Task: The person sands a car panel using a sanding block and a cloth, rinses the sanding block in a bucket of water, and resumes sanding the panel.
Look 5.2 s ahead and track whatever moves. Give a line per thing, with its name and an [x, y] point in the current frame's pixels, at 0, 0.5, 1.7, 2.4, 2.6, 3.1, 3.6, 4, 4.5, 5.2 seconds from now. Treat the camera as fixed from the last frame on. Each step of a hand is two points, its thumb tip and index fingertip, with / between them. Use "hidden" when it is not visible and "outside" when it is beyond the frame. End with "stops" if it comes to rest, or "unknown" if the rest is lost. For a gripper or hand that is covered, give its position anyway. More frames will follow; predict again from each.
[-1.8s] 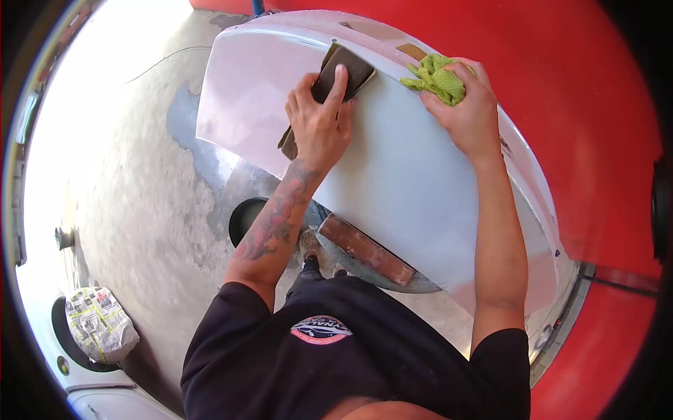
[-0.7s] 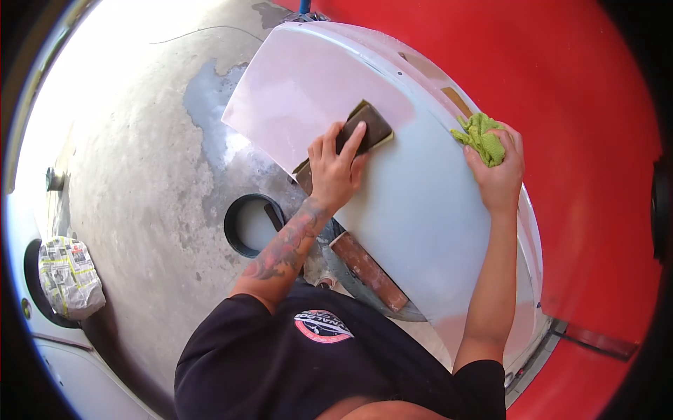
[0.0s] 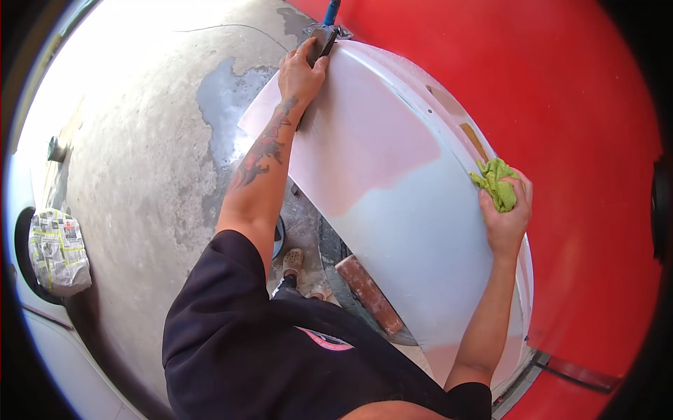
dark sanding block wrapped in sandpaper: [312, 65] [296, 62] [259, 110] [289, 83] [334, 170] [324, 187] [327, 193] [333, 187] [335, 198] [313, 126]
left hand: [324, 62]/[314, 41] [311, 59]/[301, 41] [265, 108]/[255, 94] [305, 76]/[296, 55] [347, 181]/[355, 153] [338, 199]/[342, 174] [348, 202]/[353, 175] [354, 195]/[356, 166] [355, 205]/[359, 179] [335, 121]/[325, 92]

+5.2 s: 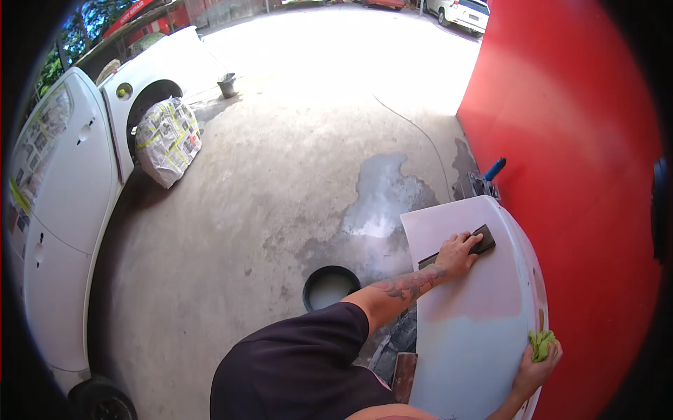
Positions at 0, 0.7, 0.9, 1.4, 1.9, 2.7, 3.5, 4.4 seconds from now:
dark sanding block wrapped in sandpaper: [459, 253] [435, 312] [456, 262] [451, 263] [452, 261] [457, 259] [459, 277] [469, 278]
green cloth: [540, 344] [540, 344] [541, 345] [541, 344] [541, 344] [537, 342] [539, 364] [540, 362]
left hand: [473, 258]/[479, 236] [445, 317]/[461, 298] [471, 267]/[477, 244] [465, 270]/[472, 246] [467, 265]/[471, 243] [472, 266]/[479, 241] [465, 287]/[483, 269] [474, 289]/[490, 271]
right hand: [533, 349]/[548, 343] [532, 350]/[548, 344] [533, 350]/[549, 344] [533, 351]/[549, 344] [533, 351]/[548, 345] [521, 350]/[540, 343] [527, 363]/[541, 365] [528, 361]/[542, 363]

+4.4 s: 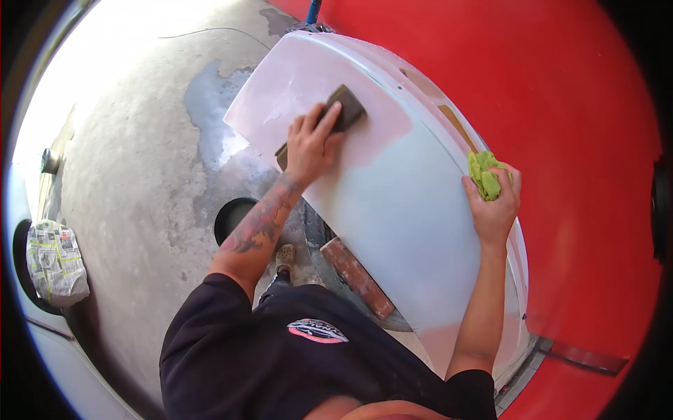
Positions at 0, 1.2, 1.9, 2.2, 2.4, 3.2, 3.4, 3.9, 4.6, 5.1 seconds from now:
dark sanding block wrapped in sandpaper: [320, 130] [288, 80] [290, 82] [290, 80] [290, 78] [326, 151] [299, 96] [320, 118] [309, 109] [277, 85]
left hand: [337, 135]/[338, 106] [302, 67]/[284, 56] [306, 81]/[284, 57] [301, 80]/[288, 58] [299, 78]/[289, 58] [338, 154]/[330, 119] [318, 98]/[303, 69] [338, 124]/[327, 90] [325, 115]/[315, 84] [289, 85]/[277, 64]

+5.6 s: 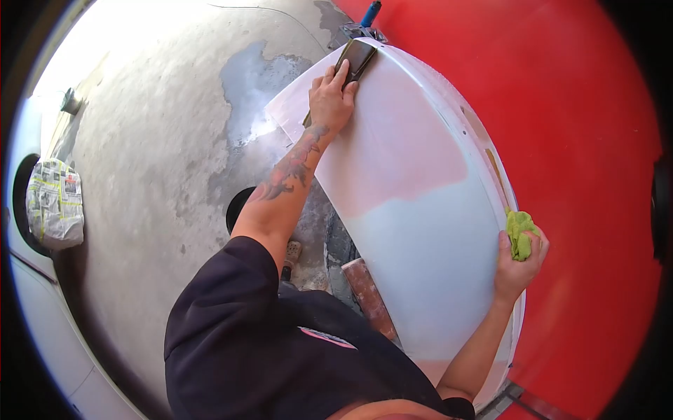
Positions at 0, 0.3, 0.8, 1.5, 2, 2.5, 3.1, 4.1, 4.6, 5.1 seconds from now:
dark sanding block wrapped in sandpaper: [340, 84] [353, 138] [330, 103] [310, 121] [295, 135] [334, 162] [361, 198] [384, 183] [420, 170] [398, 100]
left hand: [355, 85]/[348, 62] [362, 149]/[363, 120] [341, 109]/[336, 84] [322, 124]/[310, 104] [306, 140]/[294, 120] [349, 165]/[336, 138] [375, 207]/[377, 178] [380, 199]/[400, 174] [413, 194]/[436, 166] [411, 107]/[409, 76]

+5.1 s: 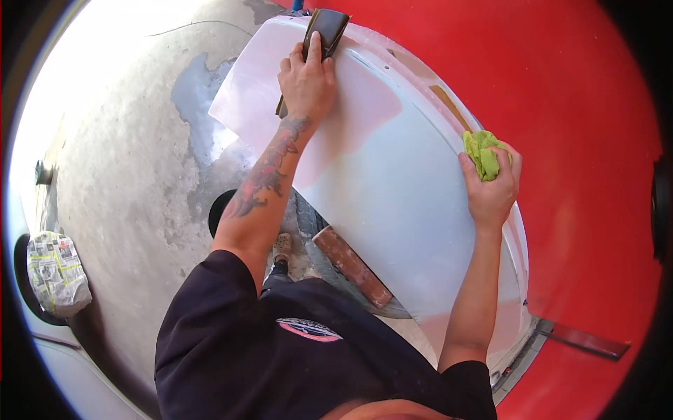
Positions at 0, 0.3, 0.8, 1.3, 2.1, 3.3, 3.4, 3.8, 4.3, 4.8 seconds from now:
dark sanding block wrapped in sandpaper: [312, 61] [317, 72] [270, 48] [249, 47] [183, 313] [154, 366] [132, 355] [64, 326] [53, 259] [47, 191]
green cloth: [483, 153] [483, 153] [482, 152] [472, 154] [225, 70] [232, 228] [182, 260] [96, 322] [63, 266] [53, 199]
left hand: [327, 63]/[315, 35] [332, 81]/[325, 49] [281, 50]/[272, 30] [258, 46]/[249, 30] [181, 307]/[170, 301] [154, 364]/[139, 365] [131, 357]/[120, 353] [73, 337]/[66, 335] [57, 273]/[52, 266] [49, 212]/[59, 189]
right hand: [465, 157]/[487, 151] [464, 158]/[486, 153] [464, 157]/[485, 152] [448, 164]/[468, 156] [225, 80]/[221, 76] [234, 233]/[231, 204] [183, 263]/[176, 232] [85, 312]/[85, 300] [53, 247]/[53, 249] [45, 176]/[46, 177]

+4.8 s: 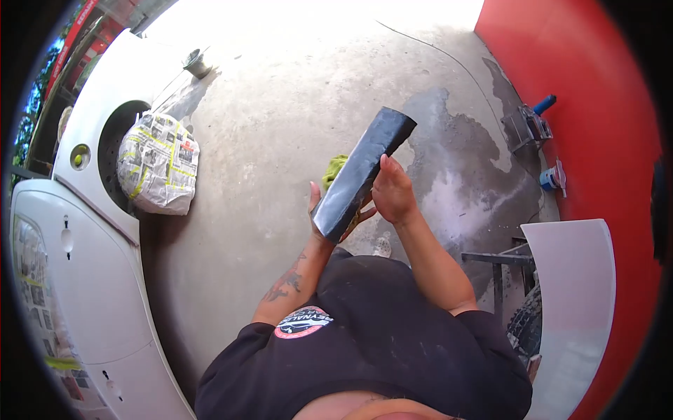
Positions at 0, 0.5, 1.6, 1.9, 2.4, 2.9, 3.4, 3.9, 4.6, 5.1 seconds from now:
dark sanding block wrapped in sandpaper: [363, 173] [394, 120] [458, 287] [426, 284] [426, 291] [426, 299] [521, 295] [559, 267] [590, 303] [599, 302]
green cloth: [334, 173] [352, 119] [483, 251] [447, 279] [458, 287] [469, 295] [612, 302] [609, 273] [616, 274] [618, 273]
left hand: [313, 183]/[356, 171] [351, 104]/[357, 94] [506, 253]/[494, 261] [455, 286]/[450, 287] [425, 275]/[425, 272] [473, 296]/[471, 299] [613, 310]/[623, 310] [598, 271]/[610, 284] [612, 275]/[623, 278] [614, 274]/[625, 275]
right hand: [384, 155]/[363, 147] [396, 100]/[392, 102] [461, 292]/[463, 291] [429, 290]/[426, 287] [418, 272]/[416, 269] [423, 309]/[429, 300] [529, 300]/[519, 312] [568, 268]/[557, 292] [597, 302]/[583, 327] [607, 299]/[595, 326]

